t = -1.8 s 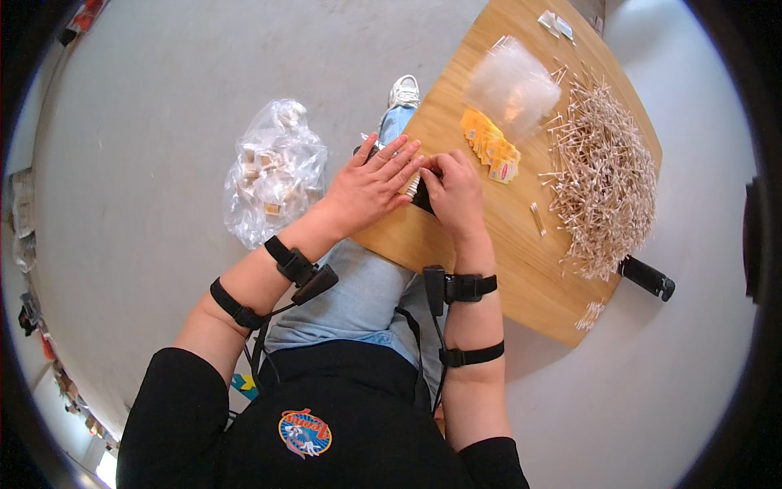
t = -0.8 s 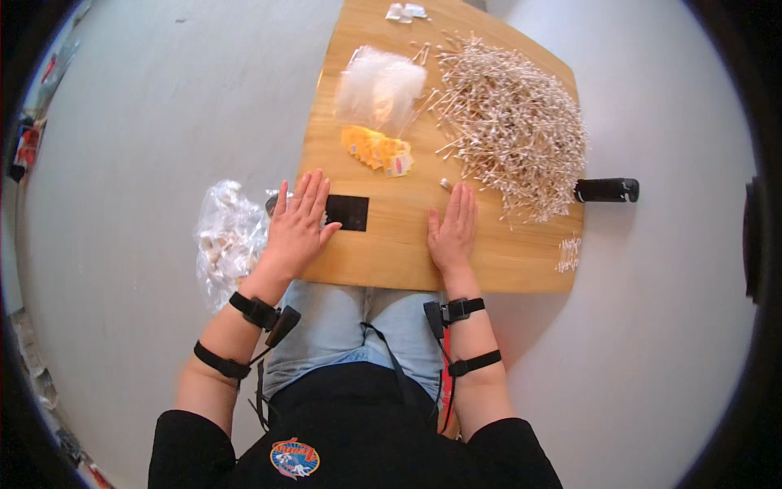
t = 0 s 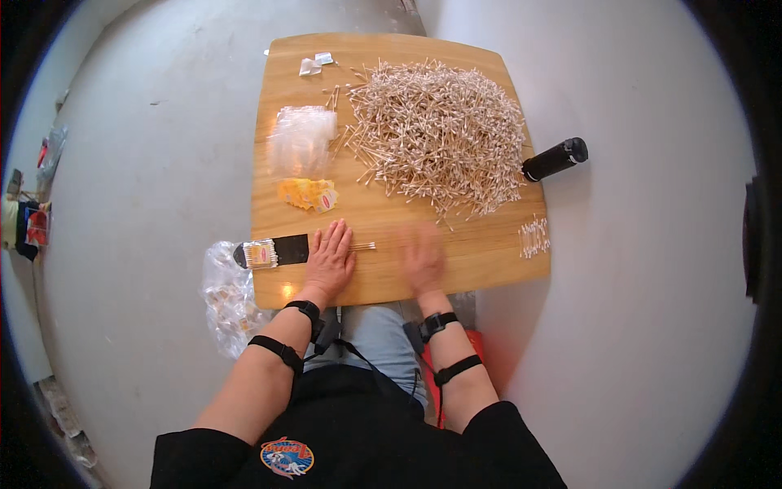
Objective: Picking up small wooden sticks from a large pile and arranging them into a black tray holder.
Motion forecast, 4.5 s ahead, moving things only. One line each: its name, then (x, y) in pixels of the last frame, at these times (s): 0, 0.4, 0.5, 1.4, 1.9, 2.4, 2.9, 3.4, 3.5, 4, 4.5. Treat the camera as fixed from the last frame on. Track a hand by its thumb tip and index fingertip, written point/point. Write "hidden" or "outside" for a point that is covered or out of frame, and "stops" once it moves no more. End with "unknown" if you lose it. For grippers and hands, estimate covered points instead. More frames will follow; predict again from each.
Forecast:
right hand: (410, 244)/(422, 224) (412, 235)/(415, 233) (397, 233)/(397, 231) (387, 232)/(385, 228) (396, 222)/(398, 216) (393, 200)/(401, 197) (397, 229)/(401, 230) (345, 213)/(355, 208) (340, 213)/(350, 209) (378, 226)/(381, 222) (393, 216)/(394, 211)

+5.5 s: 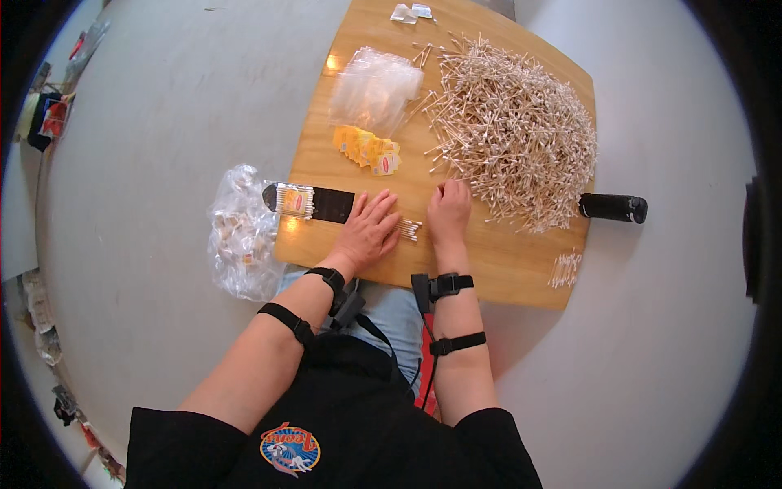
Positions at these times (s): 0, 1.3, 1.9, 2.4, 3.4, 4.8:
left hand: (395, 233)/(397, 214) (395, 231)/(396, 206) (395, 231)/(396, 210) (395, 229)/(400, 198) (395, 230)/(397, 204) (402, 230)/(404, 196)
right hand: (436, 190)/(441, 187) (434, 187)/(435, 182) (431, 176)/(439, 176) (419, 206)/(419, 203) (426, 171)/(432, 164) (394, 227)/(411, 198)

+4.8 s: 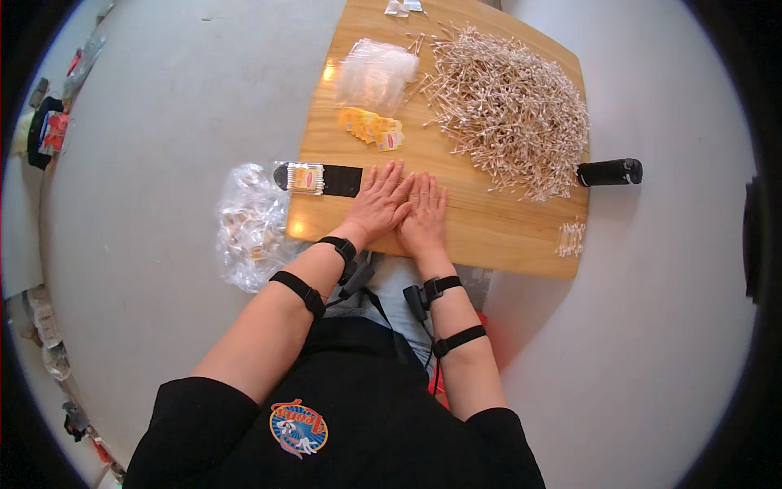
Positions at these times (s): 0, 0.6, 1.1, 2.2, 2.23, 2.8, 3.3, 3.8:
right hand: (402, 206)/(417, 176) (400, 204)/(411, 173) (414, 202)/(423, 178) (426, 212)/(419, 205) (426, 212)/(419, 204) (422, 208)/(417, 198) (421, 204)/(418, 194) (420, 204)/(419, 190)

